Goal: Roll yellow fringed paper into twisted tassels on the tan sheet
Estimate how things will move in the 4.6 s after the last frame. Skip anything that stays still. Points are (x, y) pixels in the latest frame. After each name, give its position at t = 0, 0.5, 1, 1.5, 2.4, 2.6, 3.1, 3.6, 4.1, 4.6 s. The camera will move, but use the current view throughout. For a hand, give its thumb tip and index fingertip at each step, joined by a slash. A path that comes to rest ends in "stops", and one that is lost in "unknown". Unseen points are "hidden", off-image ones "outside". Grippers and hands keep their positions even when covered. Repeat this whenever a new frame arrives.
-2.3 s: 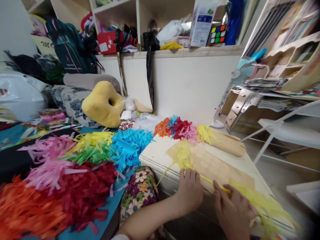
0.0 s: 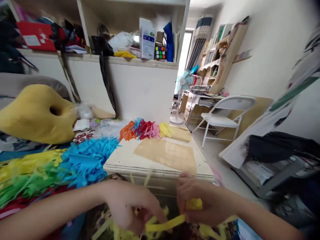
yellow fringed paper tassel: (167, 225) (162, 188) (161, 180) (157, 178) (166, 185) (165, 186) (160, 182) (167, 190) (175, 221) (159, 211)
left hand: (141, 228)/(167, 228) (144, 199)/(161, 199) (142, 191)/(162, 189) (142, 185)/(161, 184) (161, 160)/(161, 155) (161, 160)/(159, 158) (157, 160)/(155, 159) (161, 161)/(159, 158) (155, 187)/(153, 189) (146, 197)/(150, 196)
right hand: (184, 217)/(184, 217) (173, 187)/(173, 189) (174, 178)/(170, 178) (173, 177)/(165, 178) (164, 159)/(164, 158) (162, 159)/(162, 158) (157, 160)/(157, 162) (161, 160)/(161, 164) (164, 188)/(164, 192) (159, 199)/(157, 204)

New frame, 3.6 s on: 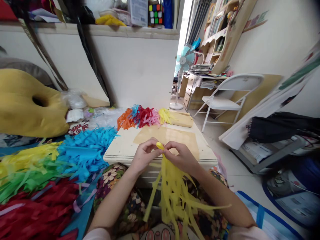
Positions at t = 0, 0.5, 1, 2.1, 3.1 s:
yellow fringed paper tassel: (171, 181) (181, 210) (163, 199) (160, 186) (159, 188)
left hand: (163, 152)/(161, 148) (159, 177)/(156, 179) (150, 187)/(153, 186) (151, 168)/(154, 171) (152, 185)/(158, 183)
right hand: (164, 150)/(164, 154) (168, 177)/(168, 181) (163, 187)/(161, 192) (159, 181)/(157, 181) (165, 186)/(159, 179)

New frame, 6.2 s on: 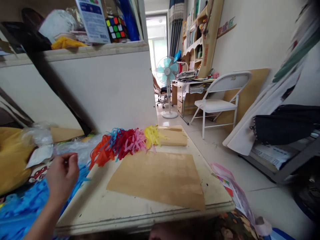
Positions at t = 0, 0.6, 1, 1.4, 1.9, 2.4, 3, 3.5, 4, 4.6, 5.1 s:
left hand: (76, 155)/(76, 156) (144, 188)/(147, 182) (147, 191)/(150, 194) (151, 194)/(150, 198) (153, 202)/(153, 199) stops
right hand: outside/(142, 239) (160, 192)/(155, 190) outside (156, 206)/(157, 205) (156, 203)/(156, 205) (156, 207)/(157, 211) (156, 205)/(157, 207) (156, 204)/(157, 208) (156, 202)/(158, 196) (156, 205)/(155, 199) (155, 204)/(154, 203)

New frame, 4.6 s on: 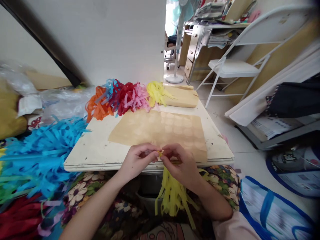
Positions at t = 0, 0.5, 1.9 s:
yellow fringed paper tassel: (171, 187) (165, 183) (151, 192)
left hand: (160, 153)/(162, 152) (159, 152)/(162, 151) (151, 148)/(148, 149)
right hand: (162, 156)/(162, 151) (162, 155)/(161, 154) (157, 163)/(161, 165)

